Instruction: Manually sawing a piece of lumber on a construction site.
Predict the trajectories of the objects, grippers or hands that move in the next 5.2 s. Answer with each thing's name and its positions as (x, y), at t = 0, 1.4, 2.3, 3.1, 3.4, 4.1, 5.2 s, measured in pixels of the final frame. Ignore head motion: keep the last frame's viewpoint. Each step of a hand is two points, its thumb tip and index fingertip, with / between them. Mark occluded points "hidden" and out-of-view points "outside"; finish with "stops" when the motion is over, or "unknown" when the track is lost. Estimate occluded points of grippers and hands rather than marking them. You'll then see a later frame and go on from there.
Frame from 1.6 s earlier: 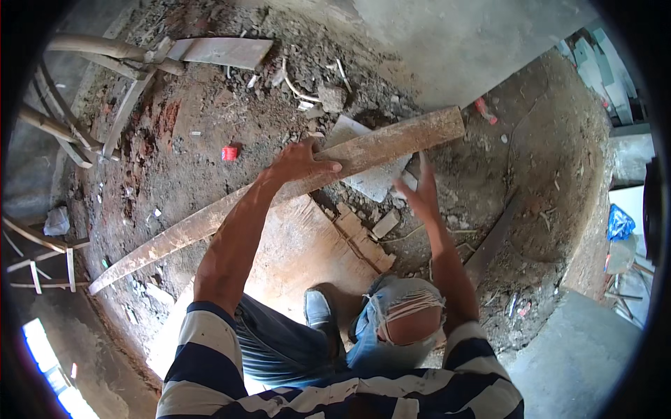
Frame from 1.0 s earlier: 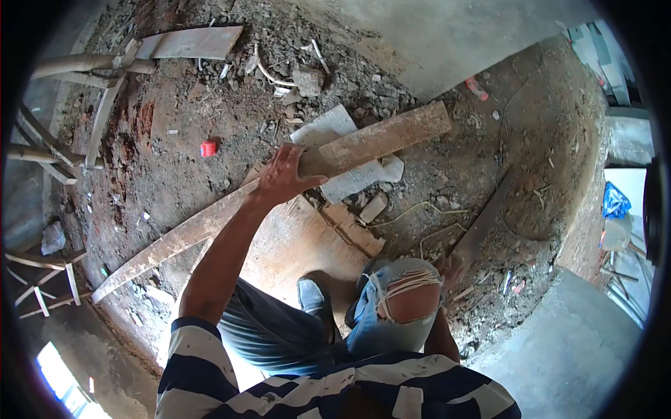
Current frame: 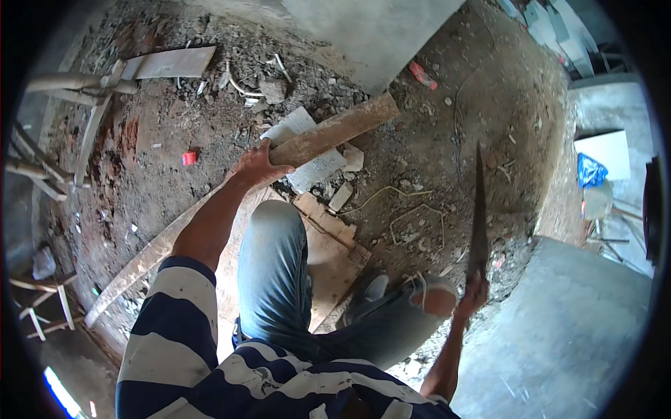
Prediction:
long wooden beam: (243, 180) (236, 195) (235, 195) (236, 193) (242, 189) (245, 183) (233, 199)
hand saw: (479, 230) (364, 172) (358, 178) (350, 168) (362, 168) (353, 144) (358, 192)
left hand: (303, 170)/(281, 140) (294, 178)/(274, 146) (291, 180)/(274, 150) (294, 178)/(276, 148) (292, 173)/(275, 144) (298, 173)/(278, 143) (292, 180)/(274, 152)
right hand: (482, 289)/(480, 289) (399, 206)/(400, 188) (411, 228)/(413, 211) (407, 208)/(407, 194) (420, 214)/(419, 204) (399, 180)/(400, 168) (432, 237)/(430, 221)

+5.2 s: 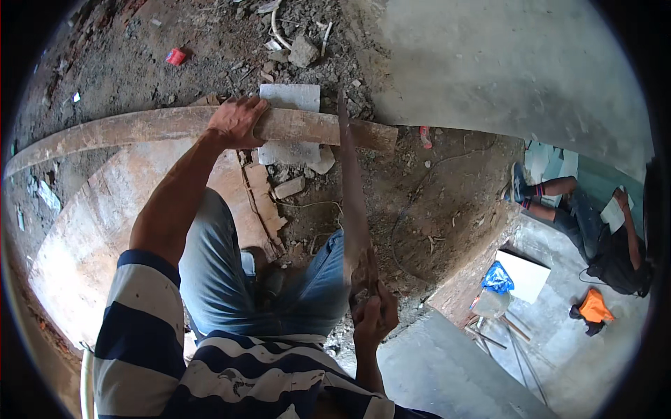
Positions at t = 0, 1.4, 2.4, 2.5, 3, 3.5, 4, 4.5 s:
long wooden beam: (197, 123) (218, 115) (201, 122) (204, 120) (214, 116) (221, 114) (208, 118) (208, 116)
hand saw: (354, 215) (375, 130) (349, 182) (356, 210) (362, 171) (373, 137) (354, 163) (354, 209)
left hand: (265, 142)/(268, 105) (277, 138)/(281, 100) (266, 141)/(271, 103) (265, 139)/(269, 100) (269, 139)/(275, 102) (279, 138)/(285, 99) (270, 136)/(275, 98) (264, 137)/(271, 100)
right hand: (376, 279)/(378, 263) (377, 200)/(381, 190) (368, 243)/(371, 232) (368, 271)/(371, 259) (370, 240)/(374, 229) (383, 191)/(384, 183) (370, 219)/(371, 209) (366, 276)/(368, 263)

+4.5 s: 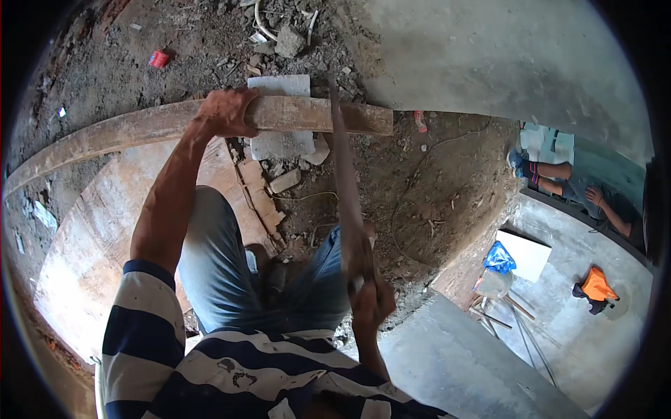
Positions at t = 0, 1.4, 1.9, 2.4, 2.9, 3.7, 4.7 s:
long wooden beam: (191, 118) (207, 111) (205, 111) (194, 113) (195, 110) (195, 109) (202, 109)
hand saw: (348, 199) (359, 145) (359, 118) (344, 175) (349, 209) (346, 209) (352, 156)
left hand: (250, 133)/(254, 95) (261, 130)/(263, 96) (264, 127)/(266, 96) (260, 125)/(259, 96) (256, 124)/(258, 92) (254, 123)/(255, 92) (264, 125)/(265, 92)
right hand: (366, 267)/(367, 253) (370, 206)/(374, 193) (366, 193)/(373, 180) (357, 241)/(364, 230) (364, 272)/(366, 259) (361, 281)/(364, 261) (363, 230)/(366, 219)

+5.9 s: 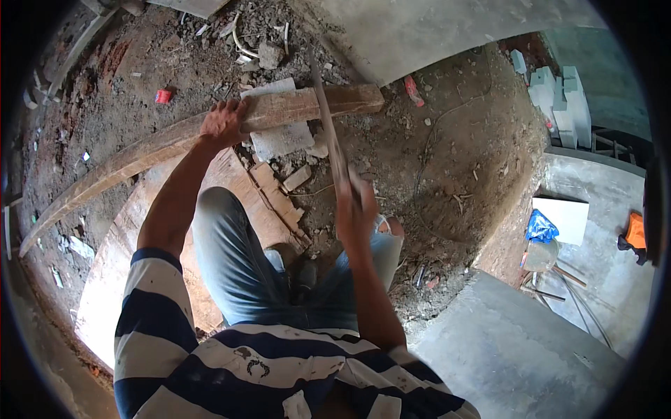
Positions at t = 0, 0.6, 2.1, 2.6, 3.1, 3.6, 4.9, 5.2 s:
hand saw: (331, 136) (346, 196) (332, 128) (332, 170) (346, 194) (340, 182) (341, 185) (331, 156)
right hand: (346, 190)/(352, 176) (370, 265)/(372, 252) (356, 187)/(356, 173) (357, 233)/(361, 219) (364, 251)/(366, 241) (357, 231)/(362, 220) (360, 230)/(365, 214) (357, 217)/(365, 208)

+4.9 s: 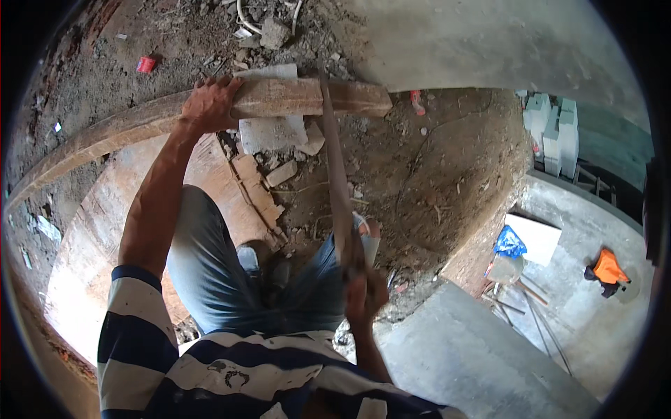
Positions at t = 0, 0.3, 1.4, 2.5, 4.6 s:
long wooden beam: (180, 111) (180, 113) (205, 102) (179, 111) (182, 106)
hand saw: (340, 194) (332, 160) (359, 103) (334, 195) (335, 190)
left hand: (233, 119)/(238, 78) (239, 123)/(245, 83) (248, 114)/(257, 69) (233, 122)/(239, 79) (233, 118)/(239, 82)
right hand: (355, 245)/(360, 227) (352, 229)/(360, 220) (359, 164)/(364, 151) (351, 243)/(354, 227) (351, 248)/(353, 235)

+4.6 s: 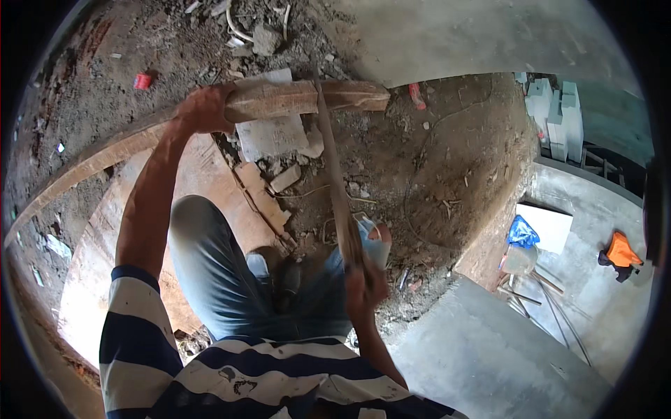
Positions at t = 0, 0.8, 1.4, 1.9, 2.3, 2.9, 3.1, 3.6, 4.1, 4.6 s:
long wooden beam: (178, 119) (174, 121) (171, 123) (184, 110) (206, 104) (214, 105) (191, 103) (201, 102) (212, 103) (201, 105)
hand saw: (339, 194) (329, 173) (336, 184) (343, 129) (352, 180) (347, 133) (344, 224) (339, 164) (349, 124) (342, 122)
right hand: (358, 254)/(359, 240) (356, 234)/(359, 217) (361, 231)/(366, 211) (350, 190)/(356, 172) (340, 211)/(349, 187) (334, 177)/(348, 158) (342, 247)/(354, 229) (334, 214)/(345, 197) (338, 167)/(344, 154) (330, 169)/(341, 150)

